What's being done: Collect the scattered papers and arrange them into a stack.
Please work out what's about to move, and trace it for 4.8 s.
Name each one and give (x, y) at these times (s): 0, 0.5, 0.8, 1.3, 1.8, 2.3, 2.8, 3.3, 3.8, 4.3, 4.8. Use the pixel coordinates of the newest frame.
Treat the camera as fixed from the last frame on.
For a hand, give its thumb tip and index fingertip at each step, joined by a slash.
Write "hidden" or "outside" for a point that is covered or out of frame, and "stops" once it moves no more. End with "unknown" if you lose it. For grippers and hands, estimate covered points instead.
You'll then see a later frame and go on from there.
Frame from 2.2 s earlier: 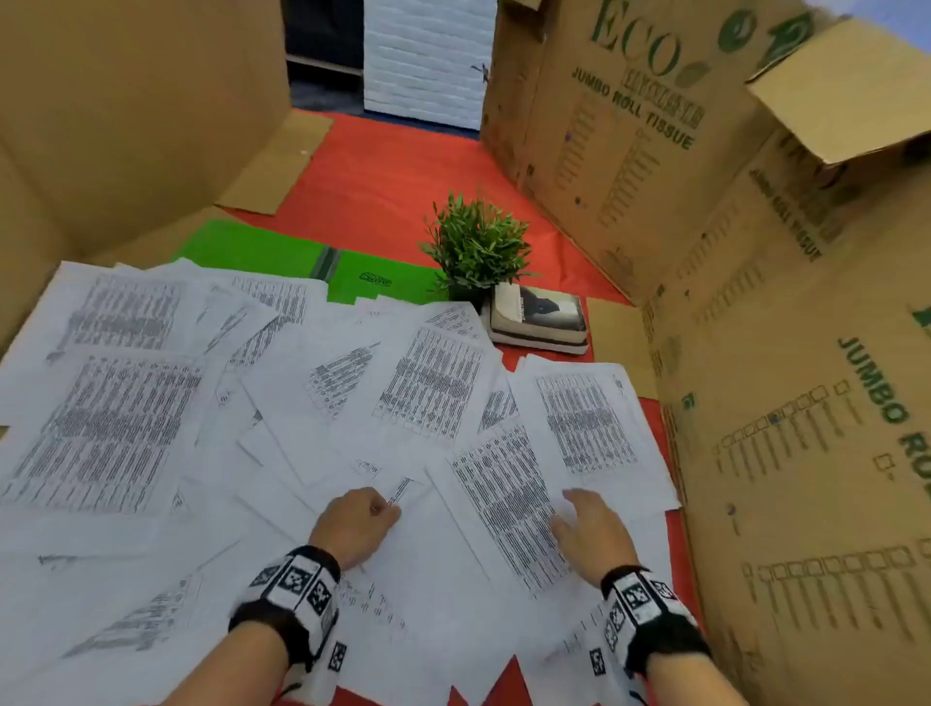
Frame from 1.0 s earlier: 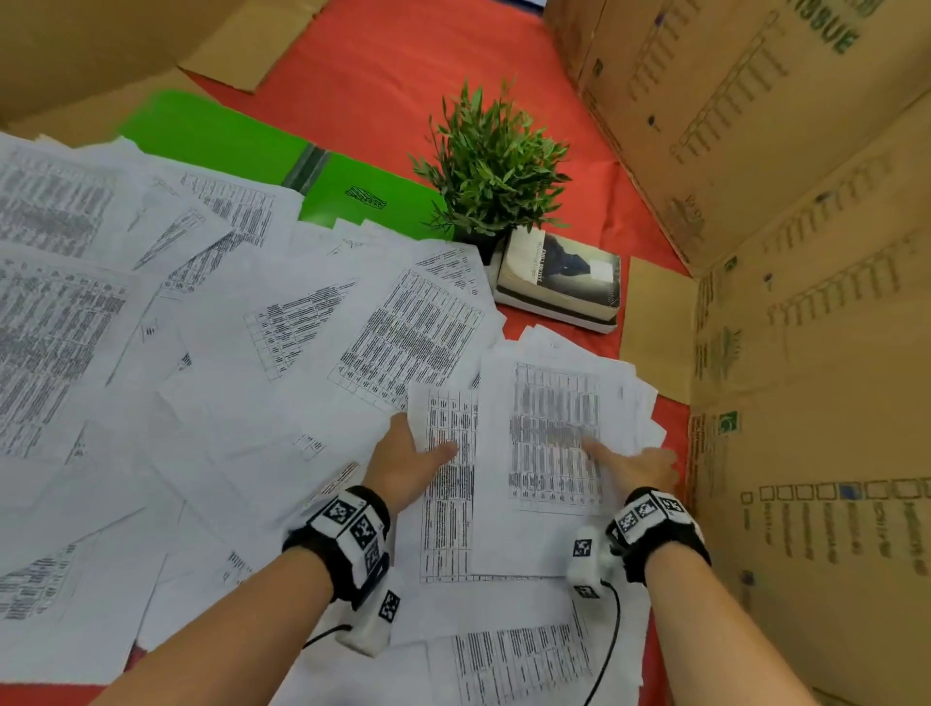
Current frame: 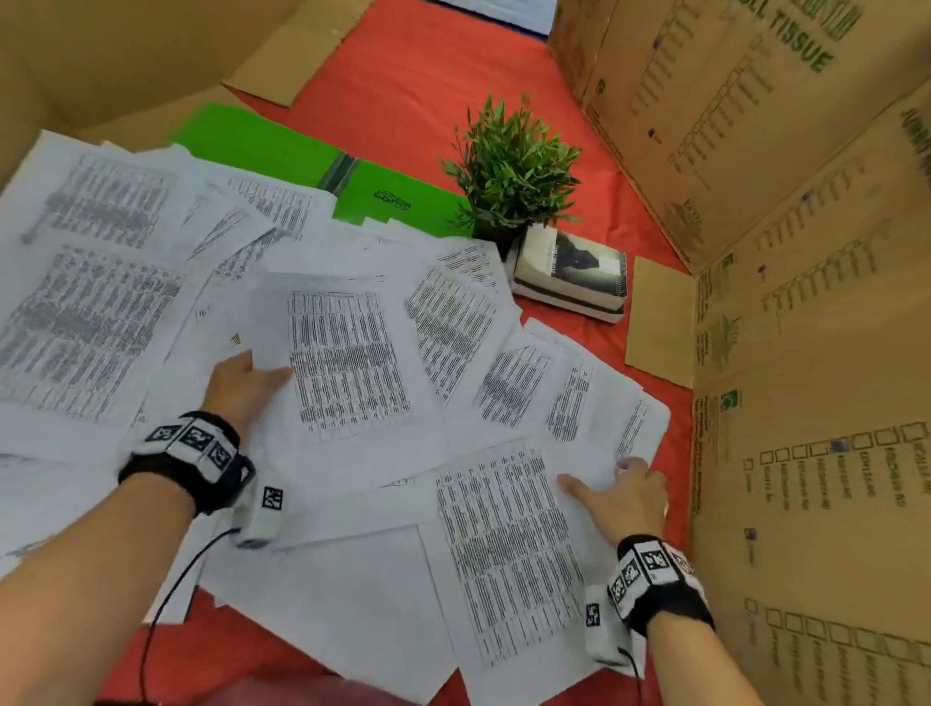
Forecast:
first stack of printed papers: (349, 390) (397, 420) (395, 418) (395, 420) (394, 425) (392, 431) (394, 443) stops
printed paper sheet: (509, 560) (505, 575) (556, 533) (550, 530) (544, 531) (555, 382) (386, 437) hidden hidden hidden hidden
paper sheet with blank back: hidden hidden hidden hidden hidden (445, 581) (445, 581) (494, 509) (480, 522) (508, 507) (498, 506)
left hand: (292, 368)/(292, 357) (339, 419)/(336, 408) (333, 411)/(335, 403) (337, 417)/(334, 411) (338, 417)/(337, 412) (349, 395)/(344, 405) (351, 417)/(341, 414) (347, 411)/(338, 411) stops
right hand: (562, 477)/(623, 468) (547, 505)/(591, 491) (618, 437)/(619, 448) (544, 495)/(613, 474) (555, 493)/(617, 483) (642, 353)/(644, 374) (503, 440)/(532, 431) (522, 487)/(553, 467) (514, 476)/(538, 474) (553, 489)/(606, 489) (548, 490)/(580, 486)

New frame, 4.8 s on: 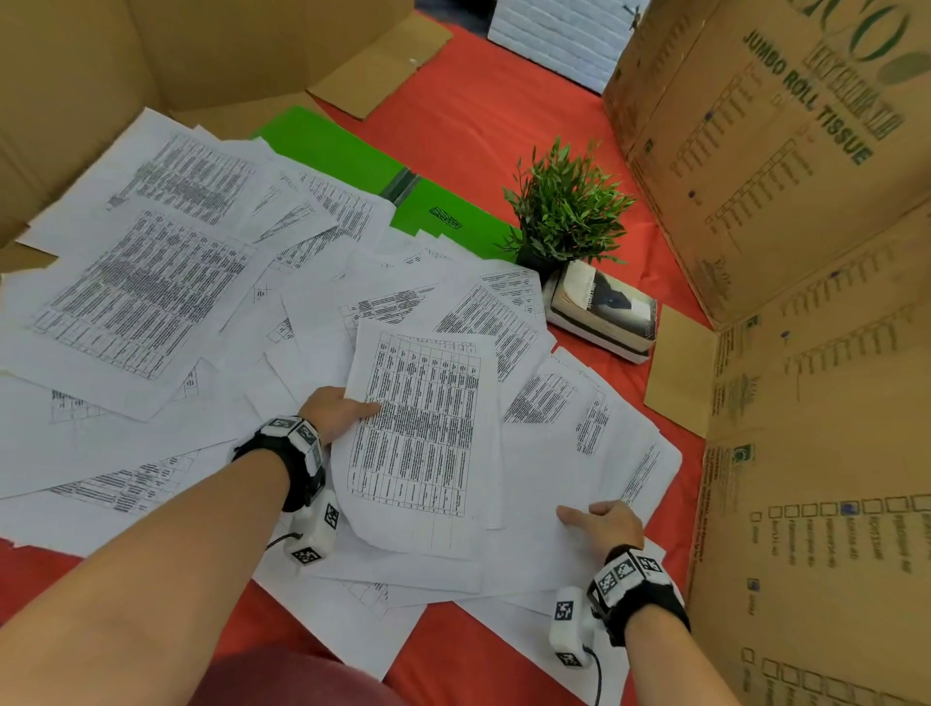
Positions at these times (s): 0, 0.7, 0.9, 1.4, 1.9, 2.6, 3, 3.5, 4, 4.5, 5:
first stack of printed papers: (419, 440) (422, 437) (421, 438) (387, 443) (405, 453) (416, 425) (423, 427) (420, 428) (423, 426) (405, 404) (425, 423)
paper sheet with blank back: (541, 507) (560, 481) (606, 330) (396, 378) (343, 323) (432, 371) (416, 388) hidden hidden hidden hidden
paper sheet with blank back: hidden (538, 605) (538, 605) (538, 605) (538, 605) (538, 605) (538, 605) (533, 556) (566, 373) (425, 441) (408, 378)
small bunch of printed sheets: (599, 422) (599, 422) (599, 422) (599, 422) (599, 422) (599, 422) (599, 422) (599, 422) (599, 422) (599, 422) (575, 442)
left hand: (382, 405)/(370, 404) (382, 406)/(372, 404) (382, 405)/(370, 405) (384, 382)/(378, 404) (356, 341)/(370, 408) (401, 400)/(386, 406) (401, 414)/(386, 409) (396, 414)/(359, 400) (385, 386)/(373, 406) (386, 372)/(359, 407) (400, 389)/(388, 394)
right hand: (559, 513)/(590, 515) (605, 452)/(612, 450) (724, 335)/(723, 347) (442, 489)/(438, 497) (561, 463)/(559, 452) (520, 396)/(514, 384) (492, 432)/(486, 436) (549, 530)/(588, 496) (629, 373)/(621, 374) (502, 476)/(511, 484) (563, 446)/(580, 442)

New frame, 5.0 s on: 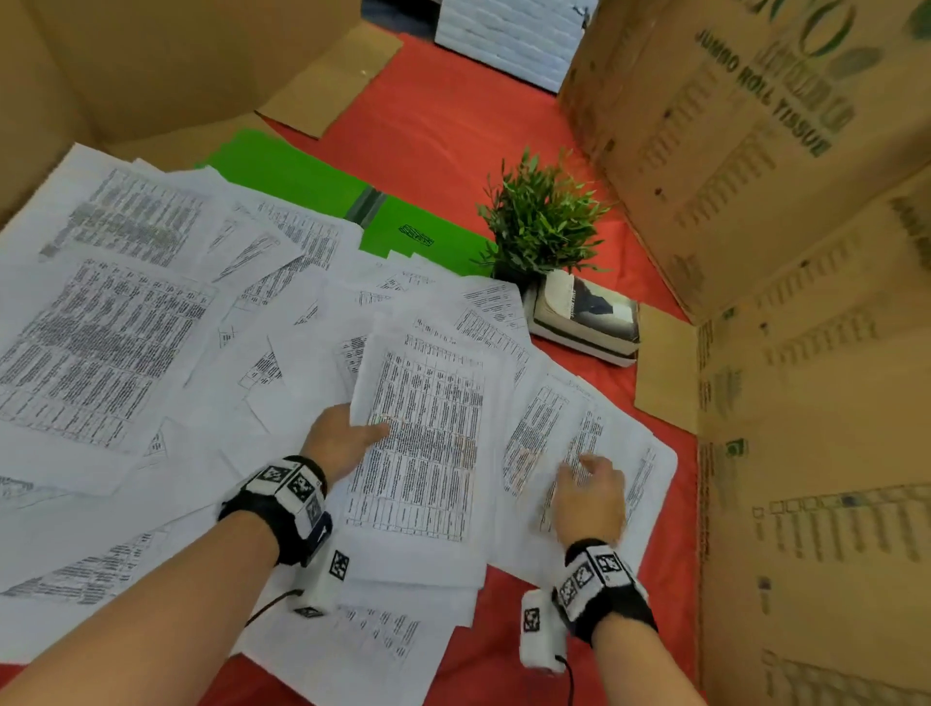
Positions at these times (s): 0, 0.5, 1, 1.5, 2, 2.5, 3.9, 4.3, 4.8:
first stack of printed papers: (419, 459) (418, 452) (416, 451) (411, 459) (443, 407) (499, 475) (486, 472) (491, 435) (491, 336)
small bunch of printed sheets: (579, 466) (562, 471) (591, 387) (446, 446) hidden hidden hidden hidden hidden
left hand: (389, 426)/(376, 432) (385, 422)/(375, 413) (383, 404)/(372, 412) (349, 359)/(359, 388) (400, 389)/(400, 363) (366, 410)/(339, 385) (428, 438)/(411, 421) (418, 454)/(416, 424) (411, 360)/(401, 320)
right hand: (563, 465)/(579, 458) (566, 460)/(586, 471) (616, 406)/(644, 409) (496, 446)/(522, 429) (501, 409)/(527, 393) (540, 467)/(546, 457) (538, 480)/(527, 468) (539, 441)/(538, 416) (500, 387)/(530, 355)

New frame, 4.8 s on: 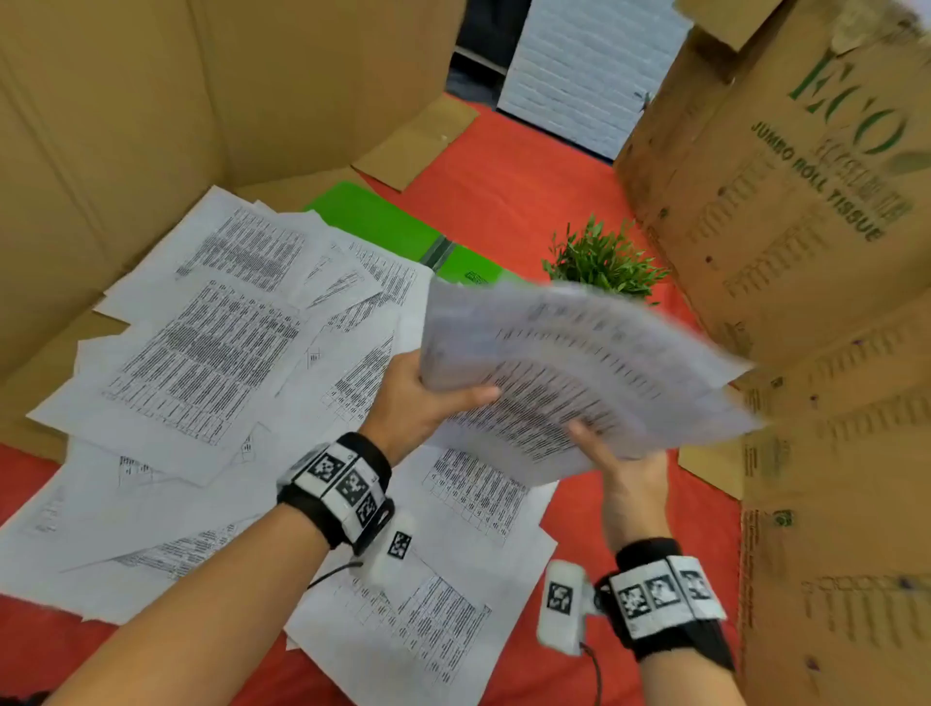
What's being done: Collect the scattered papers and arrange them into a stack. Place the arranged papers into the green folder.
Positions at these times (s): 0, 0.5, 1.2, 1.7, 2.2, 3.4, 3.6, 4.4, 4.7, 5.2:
first stack of printed papers: (567, 381) (523, 406) (528, 382) (507, 415) (558, 409) (651, 520) (656, 512) stops
second stack of printed papers: hidden hidden hidden hidden hidden (493, 484) (493, 486) (498, 521) (478, 516) (527, 453)
left hand: (495, 395)/(487, 360) (490, 393)/(482, 368) (421, 371)/(411, 334) (447, 417)/(431, 381) (515, 374)/(485, 371) (436, 501)/(394, 455) (433, 504)/(417, 473) (376, 448)/(366, 444) (416, 487)/(424, 458) (378, 403)/(371, 394)
right hand: (569, 427)/(597, 402) (583, 410)/(615, 350) (616, 424)/(624, 395) (539, 473)/(562, 436) (613, 426)/(667, 375) (697, 535)/(733, 522) (598, 507)/(614, 507) (563, 543)/(552, 547) (516, 515)/(548, 526) (553, 472)/(558, 466)

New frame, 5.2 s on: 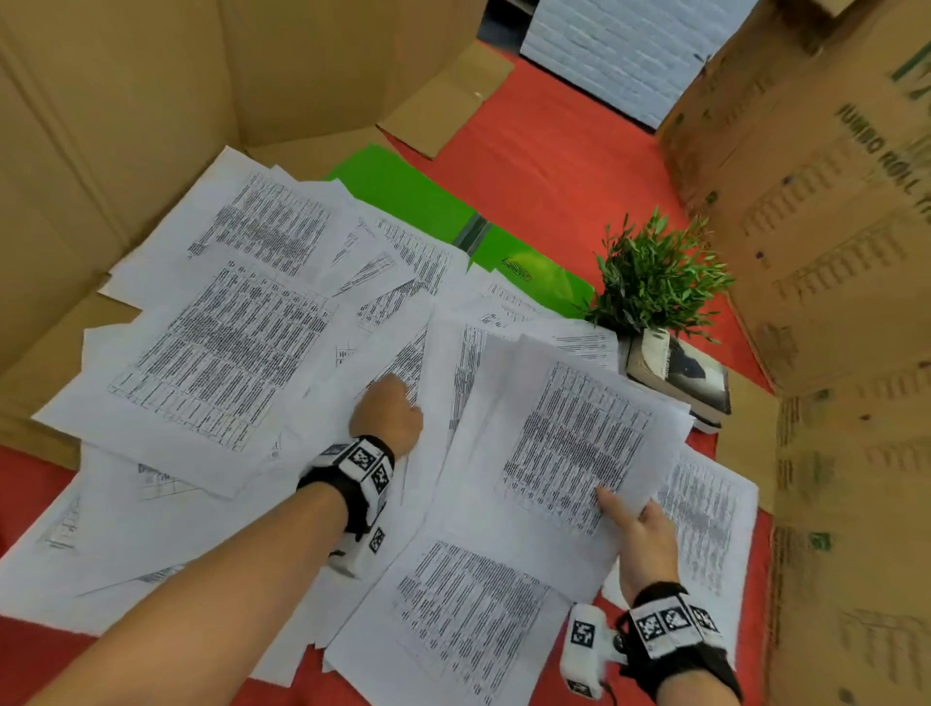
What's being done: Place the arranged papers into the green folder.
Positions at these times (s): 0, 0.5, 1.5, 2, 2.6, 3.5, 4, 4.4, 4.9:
second stack of printed papers: (564, 463) (519, 418) (484, 444) (443, 363) (383, 332) (468, 412) (428, 407) (385, 394) (430, 404)
left hand: (413, 408)/(404, 396) (427, 397)/(421, 374) (431, 419)/(379, 384) (397, 367)/(387, 347) (337, 350)/(322, 323) (429, 398)/(418, 379) (380, 407)/(374, 373) (332, 375)/(328, 353) (379, 363)/(378, 350)
right hand: (601, 494)/(604, 485) (554, 429)/(568, 432) (547, 467)/(574, 457) (557, 507)/(599, 520) (558, 515)/(572, 518) (535, 453)/(546, 457) (566, 444)/(565, 452) (566, 404)/(570, 397) (563, 457)/(558, 451)

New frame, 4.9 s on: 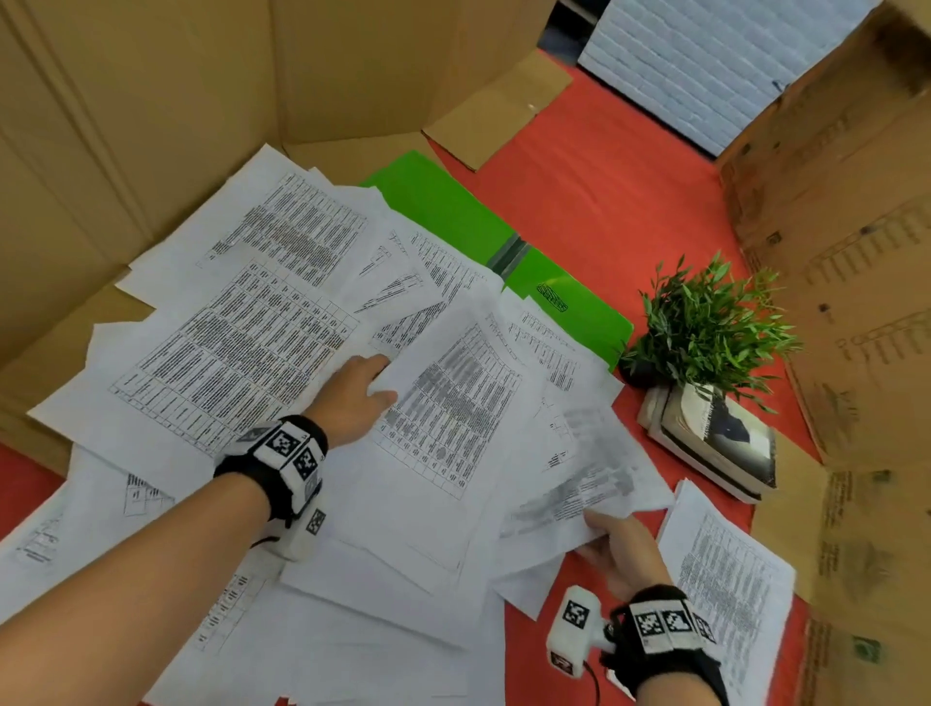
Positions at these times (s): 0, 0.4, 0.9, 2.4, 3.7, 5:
second stack of printed papers: (444, 437) (495, 508) (504, 535) (620, 545) (502, 568) (685, 528)
left hand: (394, 392)/(395, 377) (456, 450)/(459, 434) (395, 449)/(387, 419) (373, 480)/(305, 433) (449, 558)/(421, 518) (618, 568)/(596, 472)
right hand: (582, 516)/(577, 507) (538, 504)/(540, 493) (572, 530)/(576, 516) (689, 551)/(684, 556) (569, 564)/(577, 544) (668, 597)/(704, 534)

